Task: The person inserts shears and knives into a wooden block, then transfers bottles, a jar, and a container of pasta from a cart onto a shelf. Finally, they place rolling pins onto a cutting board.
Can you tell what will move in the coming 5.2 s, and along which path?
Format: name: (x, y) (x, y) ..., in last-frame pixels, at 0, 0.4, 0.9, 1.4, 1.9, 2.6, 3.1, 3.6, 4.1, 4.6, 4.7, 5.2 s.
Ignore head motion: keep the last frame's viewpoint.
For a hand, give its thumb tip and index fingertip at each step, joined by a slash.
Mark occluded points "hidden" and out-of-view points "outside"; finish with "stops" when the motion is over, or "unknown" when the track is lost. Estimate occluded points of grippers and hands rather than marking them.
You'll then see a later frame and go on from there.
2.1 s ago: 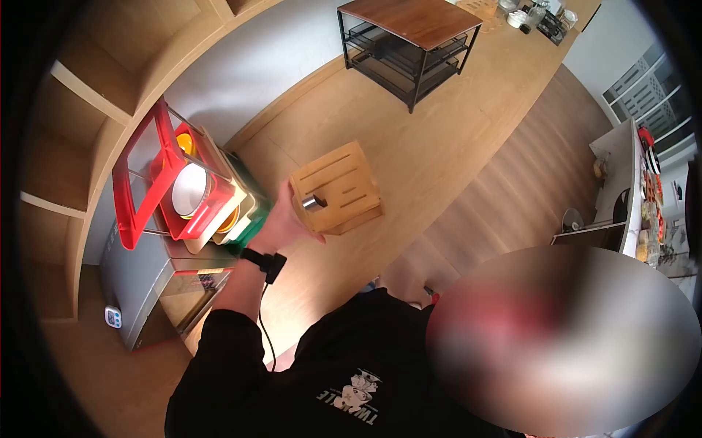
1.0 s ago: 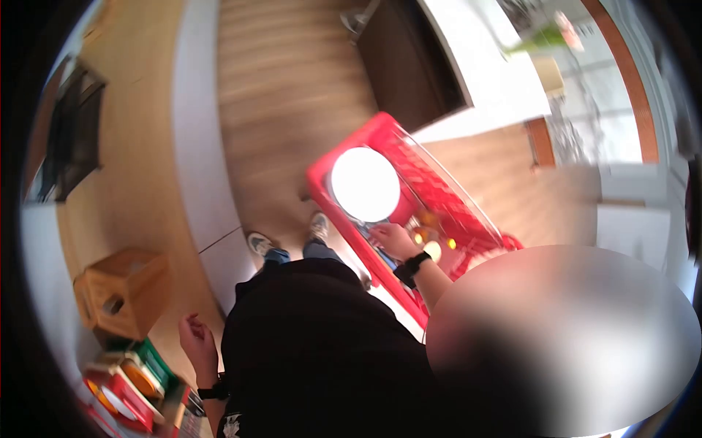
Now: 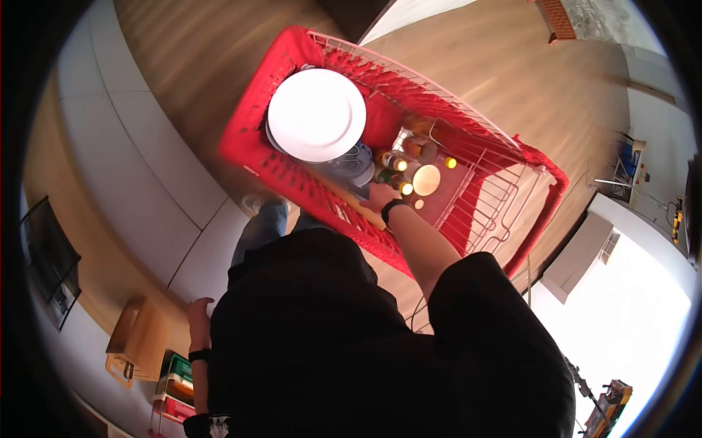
blue-handled cleaver: (342, 185) (342, 189) (364, 204) (134, 167) (142, 243) (195, 316) (190, 369) (207, 393) (218, 407) (204, 435) (200, 436) (141, 418)
black-handled cleaver: (344, 182) (343, 184) (351, 194) (130, 142) (151, 217) (195, 303) (168, 391) (182, 414) (188, 423) outside outside (125, 437)
black and grey kitchen shears: (349, 164) (349, 164) (349, 164) (349, 164) (347, 166) (345, 168) (314, 170) (110, 403) (117, 413) (118, 407) (117, 401) (134, 435)
left hand: (213, 310)/(209, 302) (213, 301)/(209, 293) (209, 285)/(204, 275) (193, 197)/(209, 175) (177, 269)/(178, 270) (224, 336)/(225, 338) (218, 385)/(218, 381) (225, 403)/(222, 400) (237, 411)/(236, 410) (223, 429)/(219, 431) (217, 430)/(214, 430) (157, 428)/(152, 419)
right hand: (361, 205)/(372, 192) (357, 209)/(367, 197) (381, 221)/(383, 211) (187, 230)/(184, 201) (335, 164)/(338, 164) (360, 173)/(350, 173) (336, 177)/(334, 159) (105, 407)/(97, 405) (107, 408)/(101, 405) (117, 405)/(111, 398) (117, 399)/(111, 392) outside/(151, 435)

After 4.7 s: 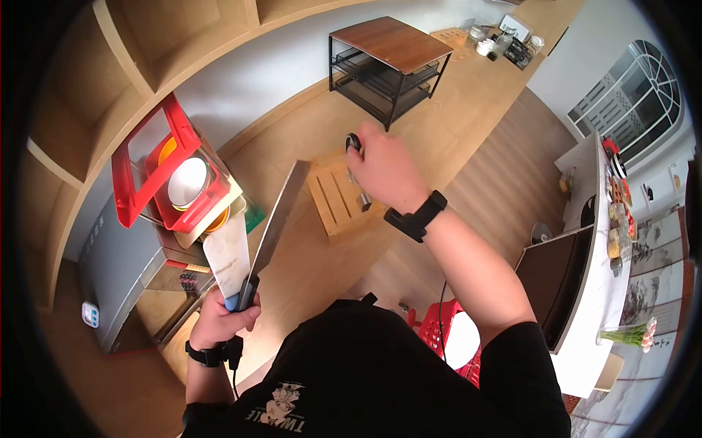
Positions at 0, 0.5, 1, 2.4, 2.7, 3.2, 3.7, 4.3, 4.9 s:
blue-handled cleaver: (229, 266) (304, 171) (358, 182) (261, 174) (277, 194) (256, 205) (221, 194) (285, 169) (298, 153)
black-handled cleaver: (274, 228) (353, 124) (409, 156) (515, 220) (501, 215) (488, 208) (479, 216) (479, 223) (474, 210)
black and grey kitchen shears: (353, 150) (356, 167) stops
left hand: (257, 311)/(254, 304) (331, 227)/(346, 228) (370, 238)/(389, 237) (255, 233)/(260, 211) (252, 253)/(269, 222) (230, 238)/(242, 248) (241, 206)/(227, 186) (273, 174)/(265, 142) (308, 167)/(299, 142)
right hand: (352, 150)/(364, 147) (333, 238)/(338, 212) (364, 263)/(376, 237) (488, 284)/(495, 285) (478, 282)/(485, 281) (469, 277)/(477, 275) (463, 279)/(470, 278) (464, 283)/(470, 282) (467, 270)/(471, 269)

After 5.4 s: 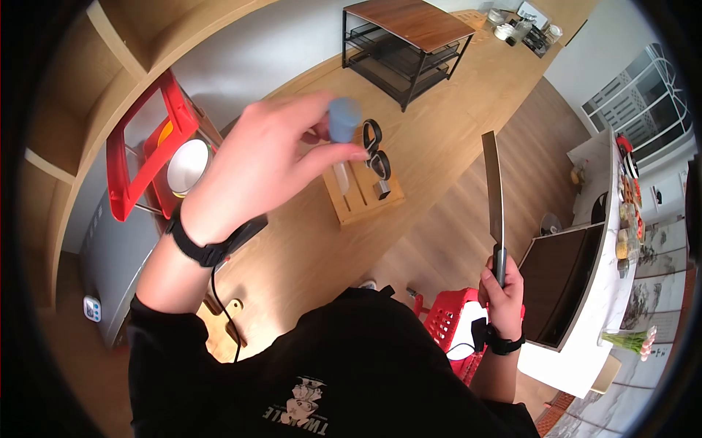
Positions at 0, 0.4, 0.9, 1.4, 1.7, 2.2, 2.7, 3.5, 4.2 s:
blue-handled cleaver: (342, 148) (339, 164) (351, 189) stops
black-handled cleaver: (495, 205) (494, 211) (489, 217) (512, 167) (470, 146) (417, 189) (395, 189) (364, 175) (364, 175)
left hand: (356, 154)/(337, 125) (347, 161)/(332, 143) (334, 210)/(311, 154) (340, 243)/(324, 210) (346, 239)/(342, 234) (315, 238)/(295, 195) unknown
right hand: (482, 272)/(488, 270) (483, 279)/(489, 276) (483, 286)/(484, 284) (540, 272)/(545, 254) (541, 222)/(550, 209) (477, 221)/(487, 204) (428, 196)/(439, 185) (442, 221)/(451, 201) (356, 243)/(389, 198)

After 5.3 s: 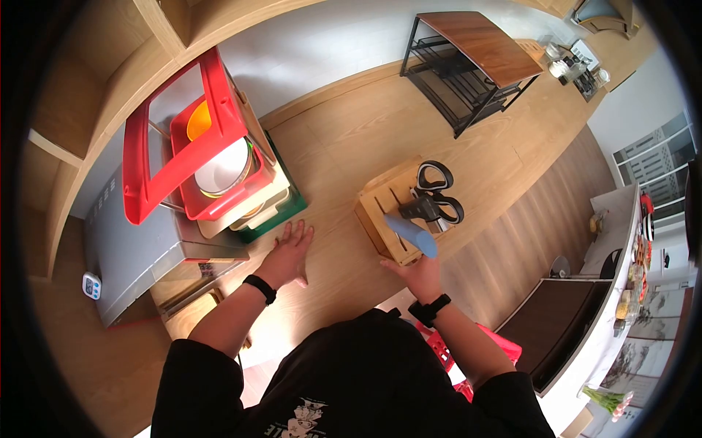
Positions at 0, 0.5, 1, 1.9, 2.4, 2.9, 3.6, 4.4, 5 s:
wooden knife block: (401, 215) (401, 214) (356, 146) (335, 132) (293, 109) (295, 117) stops
blue-handled cleaver: (409, 233) (409, 233) (345, 135) (321, 124) (271, 95) stops
black-handled cleaver: (418, 209) (418, 209) (358, 117) (324, 98) (282, 80) stops
black and grey kitchen shears: (438, 193) (438, 193) (361, 100) (338, 84) (287, 60) stops
right hand: (385, 263)/(419, 233) (384, 263)/(417, 233) (345, 203)/(389, 163) (324, 184)/(369, 150) (289, 151)/(339, 125) (372, 243)/(383, 219) (403, 419)/(414, 419) (408, 412)/(403, 411) (436, 429)/(433, 431)

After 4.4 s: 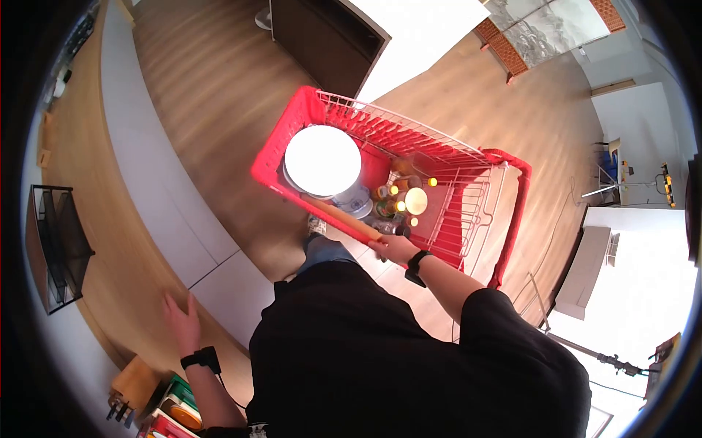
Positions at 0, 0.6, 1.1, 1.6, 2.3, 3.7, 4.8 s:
right hand: (371, 248)/(377, 246) (413, 195)/(418, 195) (421, 199)/(430, 197) (403, 225)/(411, 223) (386, 210)/(391, 213) (370, 195)/(373, 196) (392, 192)/(400, 187)

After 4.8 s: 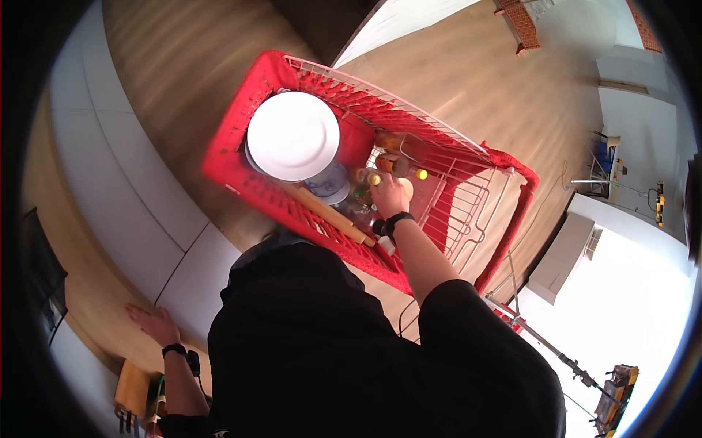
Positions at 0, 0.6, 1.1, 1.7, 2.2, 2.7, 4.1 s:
amber bottle with yellow label: (367, 177) (362, 175) (349, 168) (213, 262) (189, 337) (210, 420) hidden
bottle with green label and yellow cap: (364, 194) (364, 194) (364, 194) (364, 194) (368, 198) (328, 250) (282, 381)
right hand: (372, 187)/(383, 180) (365, 178)/(375, 174) (375, 184)/(385, 167) (359, 180)/(366, 165) (374, 203)/(385, 189) (358, 284)/(377, 261) (281, 418)/(258, 418)

